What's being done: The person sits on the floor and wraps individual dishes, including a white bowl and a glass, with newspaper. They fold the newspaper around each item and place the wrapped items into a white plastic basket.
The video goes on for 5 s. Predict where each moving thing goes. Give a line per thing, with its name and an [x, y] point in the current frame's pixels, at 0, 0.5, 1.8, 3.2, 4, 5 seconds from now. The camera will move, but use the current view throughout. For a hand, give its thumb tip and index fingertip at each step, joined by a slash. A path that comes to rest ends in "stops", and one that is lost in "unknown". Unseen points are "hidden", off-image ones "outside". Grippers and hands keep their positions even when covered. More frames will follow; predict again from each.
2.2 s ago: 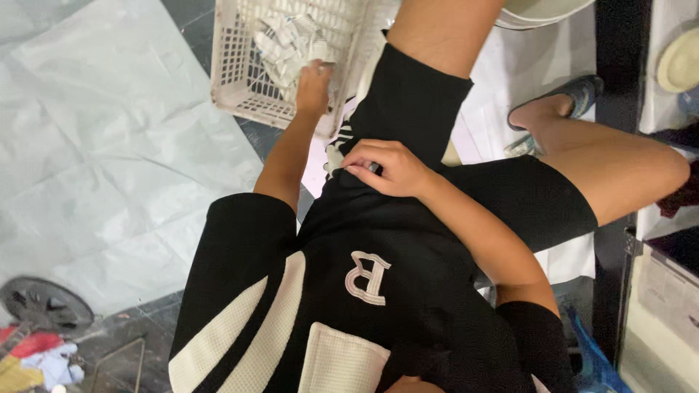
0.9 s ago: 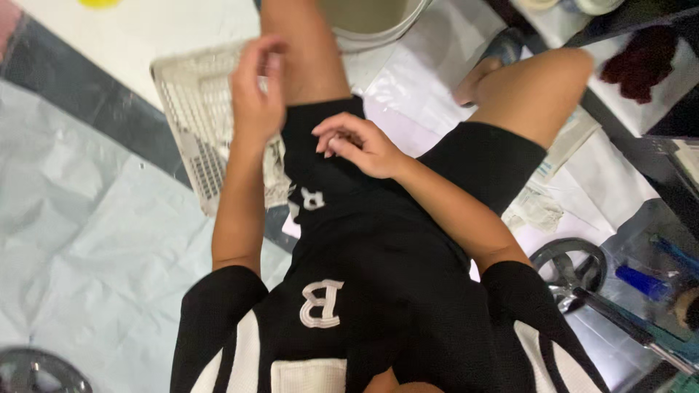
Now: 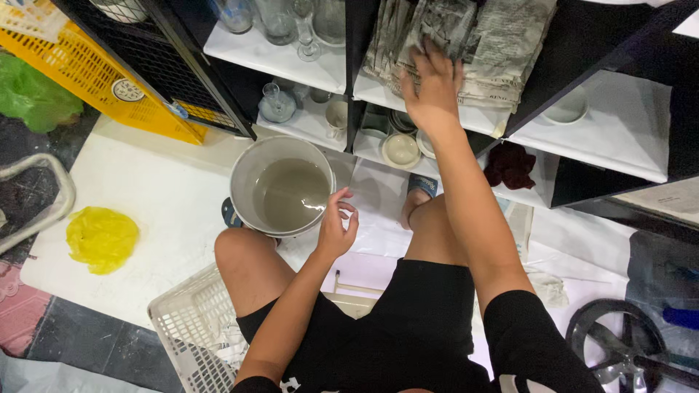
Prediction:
newspaper sheet with blue headline: [442, 26] [458, 33] [376, 227] [374, 212] [375, 208] [409, 250]
left hand: [355, 215]/[345, 189] [361, 221]/[354, 194] [357, 235]/[361, 229] [356, 217]/[354, 211] [303, 195]/[304, 193] [345, 291]/[360, 278]
right hand: [402, 73]/[411, 51] [458, 63]/[458, 40] [398, 236]/[399, 233] [373, 232]/[389, 213] [447, 223]/[442, 222] [466, 287]/[466, 289]

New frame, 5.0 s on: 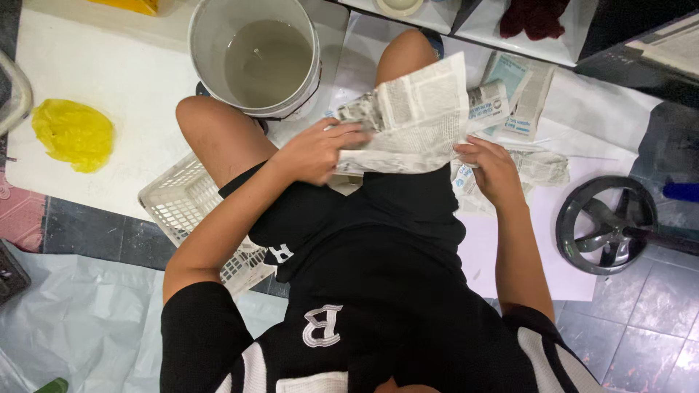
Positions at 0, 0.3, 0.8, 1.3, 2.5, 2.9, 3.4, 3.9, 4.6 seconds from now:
newspaper sheet with blue headline: [406, 118] [410, 138] [417, 147] [415, 166] [410, 137] [406, 145] [416, 137] [409, 108] [399, 124]
left hand: [337, 168]/[353, 154] [364, 157]/[385, 166] [405, 171]/[398, 168] [395, 193]/[379, 197] [385, 176]/[394, 141] [405, 197]/[420, 180] [422, 197]/[434, 193] [431, 172]/[449, 128] [423, 168]/[454, 139]
right hand: [469, 159]/[468, 159] [478, 175]/[460, 161] [453, 157]/[455, 159] [439, 181]/[439, 175] [446, 148]/[443, 139] [463, 126]/[458, 129] [464, 143]/[462, 119] [448, 162]/[469, 107] outside

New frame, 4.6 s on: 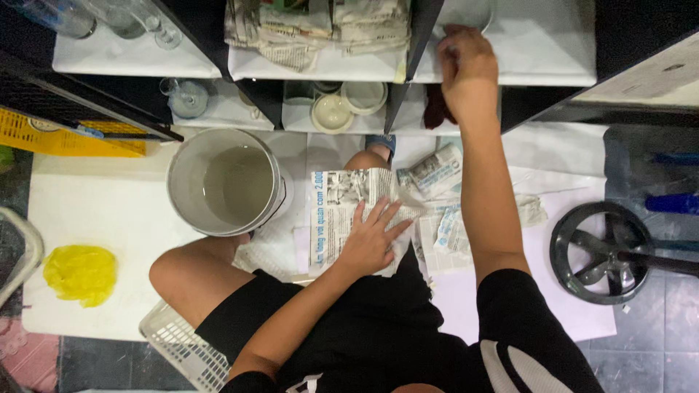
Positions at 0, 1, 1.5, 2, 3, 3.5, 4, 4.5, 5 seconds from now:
newspaper sheet with blue headline: [358, 216] [378, 208] [357, 213] [384, 223] [372, 223] [367, 229] [380, 227] [378, 226] [365, 225]
small white bowl: [465, 14] [342, 211] [373, 211] [373, 212] hidden hidden hidden hidden hidden
left hand: [390, 250]/[410, 220] [396, 272]/[397, 244] [325, 207]/[311, 190] [347, 234]/[353, 219] [371, 245]/[370, 226] [370, 207]/[370, 185] [372, 228]/[376, 209] [377, 227]/[379, 212] [349, 235]/[343, 211]
right hand: [449, 46]/[447, 46] [361, 235]/[364, 231] [383, 233]/[386, 232] [381, 236]/[384, 234] [385, 234]/[376, 225] [369, 270]/[366, 228] [401, 227]/[406, 212] [389, 236]/[390, 215] [370, 267]/[362, 221]

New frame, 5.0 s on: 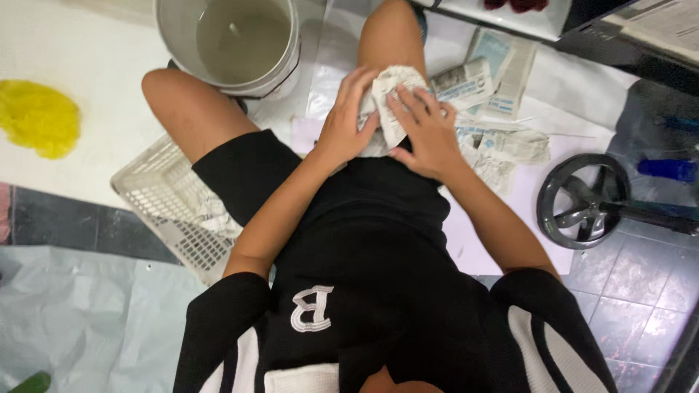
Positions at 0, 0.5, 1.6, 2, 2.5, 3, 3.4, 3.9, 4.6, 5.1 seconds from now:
newspaper sheet with blue headline: [393, 106] [395, 110] [408, 100] [410, 91] [410, 77] [392, 95] [336, 129] [216, 182] [195, 216] [212, 209]
left hand: [374, 113]/[373, 83] [363, 114]/[369, 129] [387, 126]/[390, 116] [390, 103]/[389, 84] [381, 91]/[387, 81] [373, 102]/[377, 91] [348, 138]/[344, 124] [260, 185]/[256, 174] [225, 203]/[219, 209] [249, 204]/[244, 206]
right hand: [387, 156]/[390, 102] [391, 135]/[381, 106] [396, 136]/[400, 107] [393, 118]/[398, 105] [392, 106]/[392, 91] [386, 103]/[392, 93] [368, 104]/[371, 109] [271, 155]/[268, 151] [260, 242]/[251, 245] [267, 236]/[258, 239]

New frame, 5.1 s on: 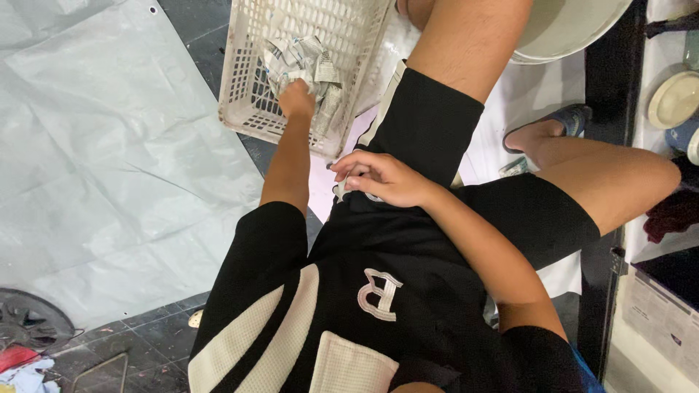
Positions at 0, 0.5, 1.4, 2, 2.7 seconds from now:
left hand: [313, 88]/[306, 83] [328, 89]/[324, 73] [628, 102]/[681, 71] [571, 60]/[615, 9] [574, 94]/[619, 47]
right hand: [350, 181]/[334, 170] [352, 173]/[335, 161] [573, 142]/[561, 116] outside outside

